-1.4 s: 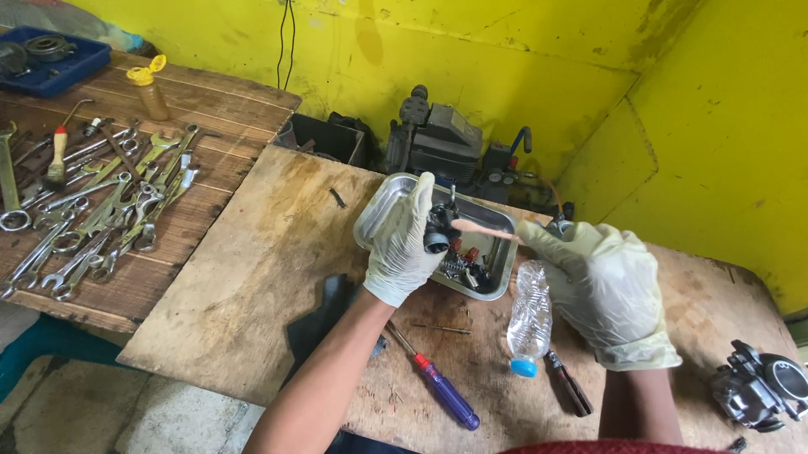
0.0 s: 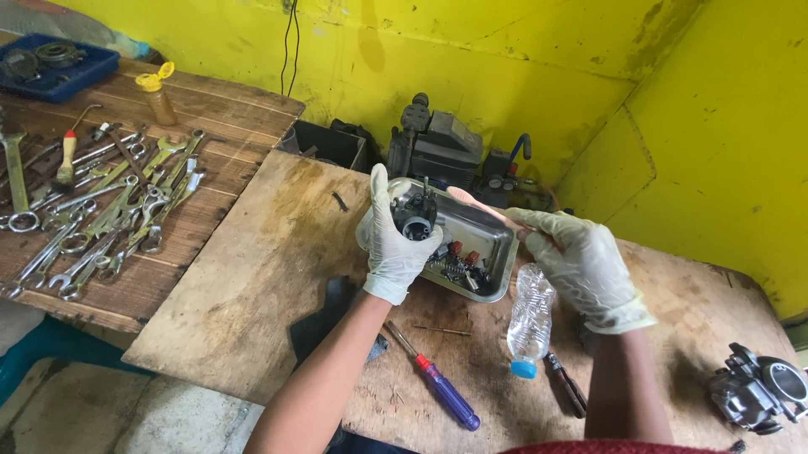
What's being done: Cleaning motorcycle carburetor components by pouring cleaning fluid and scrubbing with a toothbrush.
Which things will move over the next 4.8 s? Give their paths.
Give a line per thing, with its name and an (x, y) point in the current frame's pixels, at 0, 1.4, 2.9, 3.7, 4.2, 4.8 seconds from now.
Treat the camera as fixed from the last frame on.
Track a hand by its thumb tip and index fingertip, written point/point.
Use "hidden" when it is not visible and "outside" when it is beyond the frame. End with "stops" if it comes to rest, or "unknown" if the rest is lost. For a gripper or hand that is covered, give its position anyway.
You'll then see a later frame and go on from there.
small dark carburetor body: (415, 214) (447, 240) (458, 246) (457, 244) (459, 248) (461, 250)
pink toothbrush: (497, 216) (500, 229) (501, 243) (494, 245) (504, 253) (511, 242)
left hand: (436, 229)/(382, 164) (458, 247)/(444, 190) (468, 248)/(463, 206) (464, 246)/(458, 199) (470, 251)/(469, 211) (472, 248)/(470, 210)
right hand: (516, 244)/(505, 215) (509, 235)/(509, 234) (519, 242)/(525, 240) (510, 246)/(514, 239) (532, 250)/(540, 250) (533, 251)/(543, 256)

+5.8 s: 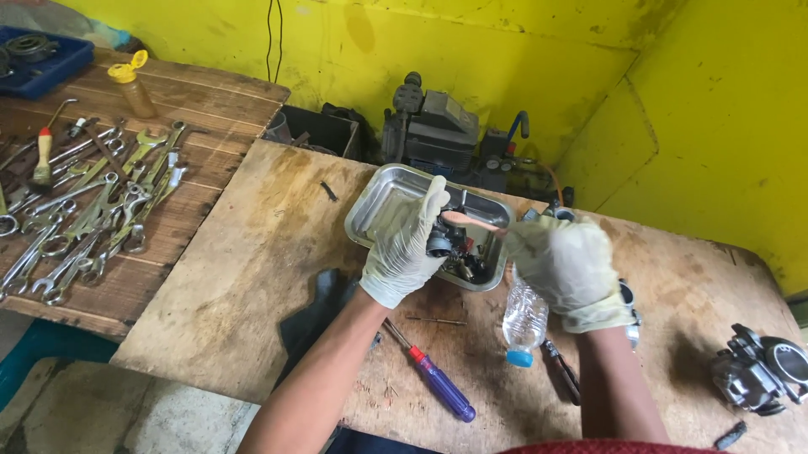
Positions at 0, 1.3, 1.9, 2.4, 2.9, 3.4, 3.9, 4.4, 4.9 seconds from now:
small dark carburetor body: (444, 235) (406, 209) (400, 204) (401, 207) (403, 208) (408, 210) (411, 213) (416, 213) (419, 211)
pink toothbrush: (495, 228) (517, 208) (454, 282) (427, 321) (441, 336) stops
clear plastic bottle with blue cap: (525, 311) (525, 311) (525, 311) (525, 311) (512, 300) (508, 303) (518, 279) (554, 206) (561, 150)
left hand: (456, 226)/(441, 184) (432, 222)/(375, 157) (413, 207)/(377, 176) (423, 212)/(380, 177) (419, 205)/(402, 193) (434, 221)/(393, 178) (420, 206)/(401, 178) (438, 226)/(393, 171) (440, 231)/(402, 162)
right hand: (503, 238)/(513, 243) (525, 227)/(524, 225) (486, 288)/(476, 289) (454, 310)/(458, 311) (505, 296)/(532, 266) (513, 297)/(544, 258) (530, 273)/(561, 235) (569, 210)/(561, 201) (566, 154)/(563, 153)

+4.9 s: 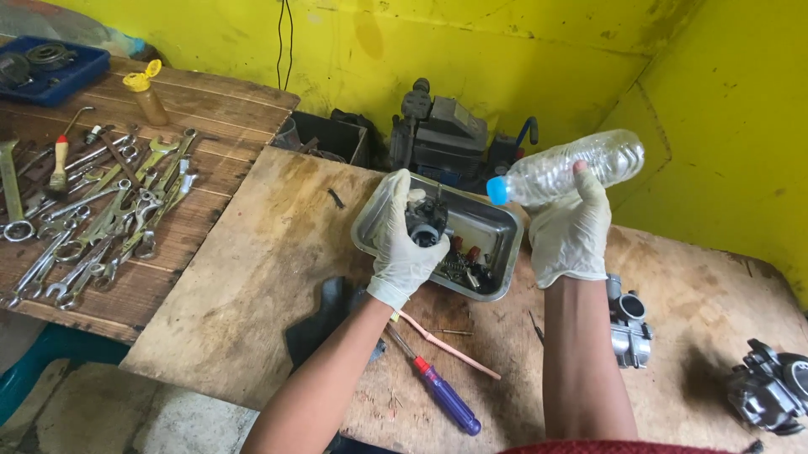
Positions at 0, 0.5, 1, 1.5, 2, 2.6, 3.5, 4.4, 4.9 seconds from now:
small dark carburetor body: (425, 221) (447, 234) (454, 239) (454, 242) (458, 244) (458, 245) (460, 246) (455, 245) (459, 251)
clear plastic bottle with blue cap: (568, 168) (572, 142) (551, 138) (539, 143) (538, 148) (525, 152) (539, 155) (521, 162) (518, 161)
left hand: (446, 241)/(409, 171) (463, 251)/(437, 177) (468, 240)/(458, 197) (467, 253)/(450, 187) (471, 245)/(451, 195) (472, 261)/(460, 200) (472, 257)/(466, 206) (474, 250)/(460, 198) (462, 244)/(451, 190)
right hand: (575, 166)/(572, 164) (533, 142)/(553, 133) (507, 157)/(534, 151) (502, 168)/(535, 156) (499, 170)/(533, 156) (508, 168)/(542, 153) (511, 171)/(544, 155) (486, 178)/(512, 161) (485, 185)/(510, 172)

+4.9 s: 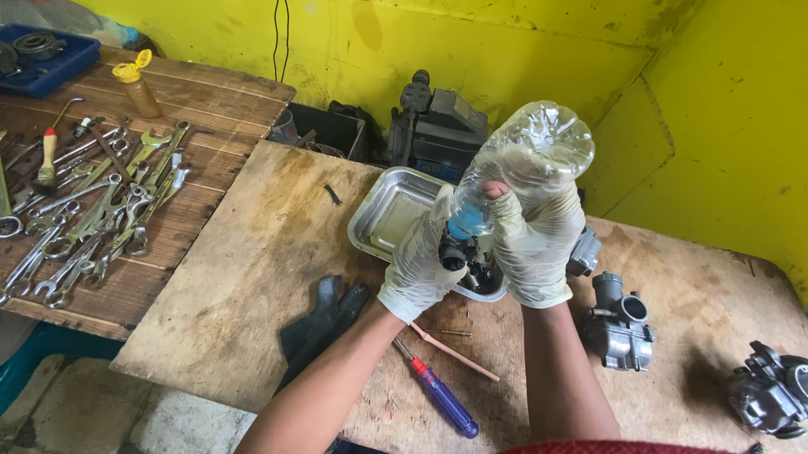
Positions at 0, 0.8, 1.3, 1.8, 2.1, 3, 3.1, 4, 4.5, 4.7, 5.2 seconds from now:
clear plastic bottle with blue cap: (523, 166) (527, 166) (534, 165) (544, 163) (544, 166) (523, 171) (523, 171) (536, 169) (537, 168) (550, 170) (584, 175)
left hand: (460, 242)/(449, 187) (478, 252)/(452, 189) (467, 252)/(454, 184) (467, 250)/(459, 193) (465, 241)/(454, 195) (473, 245)/(457, 195) (468, 245)/(453, 194) (466, 254)/(448, 186) (469, 251)/(457, 199) (471, 245)/(459, 200) (464, 254)/(440, 194)
right hand: (485, 183)/(511, 170) (491, 177)/(519, 165) (497, 169)/(529, 160) (505, 167)/(536, 156) (499, 174)/(527, 162) (481, 179)/(507, 166) (482, 180)/(508, 167) (494, 175)/(529, 166) (496, 174)/(529, 162) (502, 172)/(542, 157) (567, 170)/(583, 151)

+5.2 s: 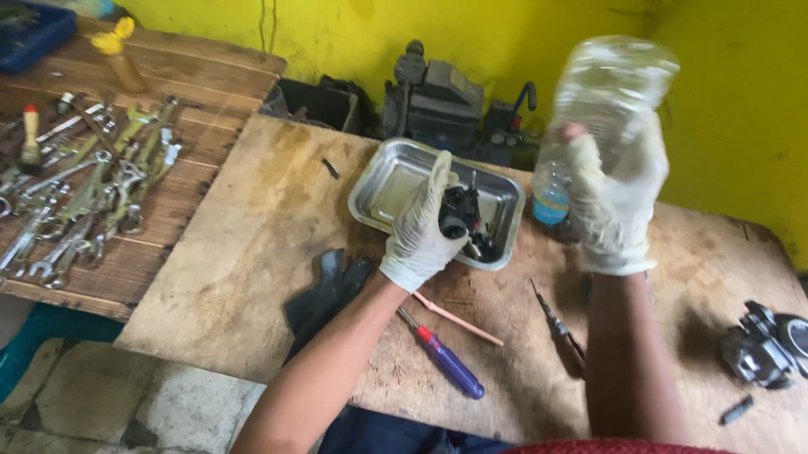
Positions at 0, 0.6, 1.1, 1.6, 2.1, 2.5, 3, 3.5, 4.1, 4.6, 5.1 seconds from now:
small dark carburetor body: (458, 212) (455, 211) (439, 203) (421, 192) (415, 187) (415, 185) (407, 182) (400, 178) (373, 172) stops
clear plastic bottle with blue cap: (600, 124) (592, 239) (553, 245) (562, 235) stops
metal carburetor float bowl: hidden hidden hidden hidden hidden hidden (436, 206) (436, 206) (417, 205) (421, 195) (420, 201)
left hand: (467, 222)/(443, 160) (459, 221)/(441, 154) (455, 220)/(411, 145) (453, 205)/(403, 149) (443, 200)/(390, 144) (444, 199)/(391, 146) (444, 193)/(388, 150) (432, 187)/(375, 146) (411, 178)/(351, 144) stops
right hand: (575, 127)/(591, 107) (590, 224)/(590, 236) (521, 221)/(522, 220) (504, 231)/(507, 223) (467, 257)/(462, 225) (475, 248)/(468, 227) (473, 268)/(467, 253) (470, 265)/(467, 242) (421, 210)/(427, 193) (422, 192)/(427, 187) (416, 189)/(412, 184)

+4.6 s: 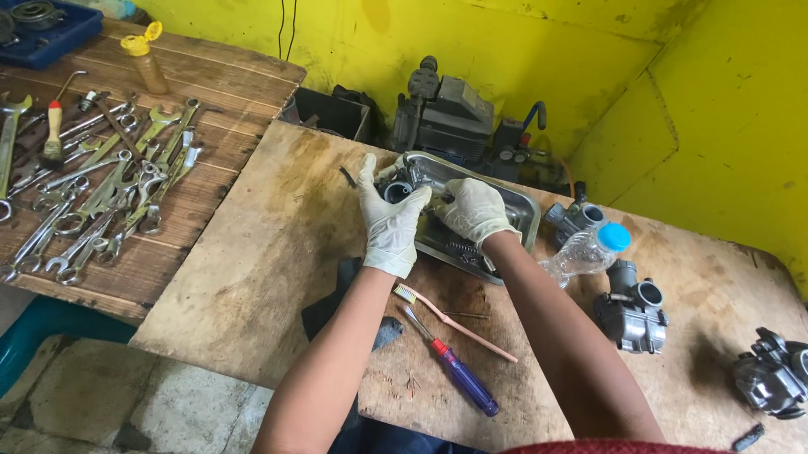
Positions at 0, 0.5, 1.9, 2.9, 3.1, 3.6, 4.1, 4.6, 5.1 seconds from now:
small dark carburetor body: (399, 184) (398, 185) (401, 186) (395, 184) (395, 185) (396, 187) (404, 189) (423, 197) (444, 215)
metal carburetor float bowl: (441, 208) (440, 215) (454, 207) (442, 209) (444, 209) (456, 199) (458, 204) (471, 195) (476, 190)
left hand: (432, 192)/(374, 155) (433, 193)/(378, 157) (433, 196)/(374, 158) (431, 191)/(374, 157) (430, 192)/(373, 158) (430, 193)/(373, 159) (434, 198)/(378, 164) (441, 208)/(400, 147) (438, 231)/(444, 165)
right hand: (441, 205)/(445, 200) (436, 202)/(432, 197) (457, 198)/(458, 189) (445, 194)/(441, 187) (447, 195)/(447, 189) (459, 182)/(461, 176) (459, 189)/(463, 177) (477, 194)/(477, 174) (481, 192)/(483, 172)

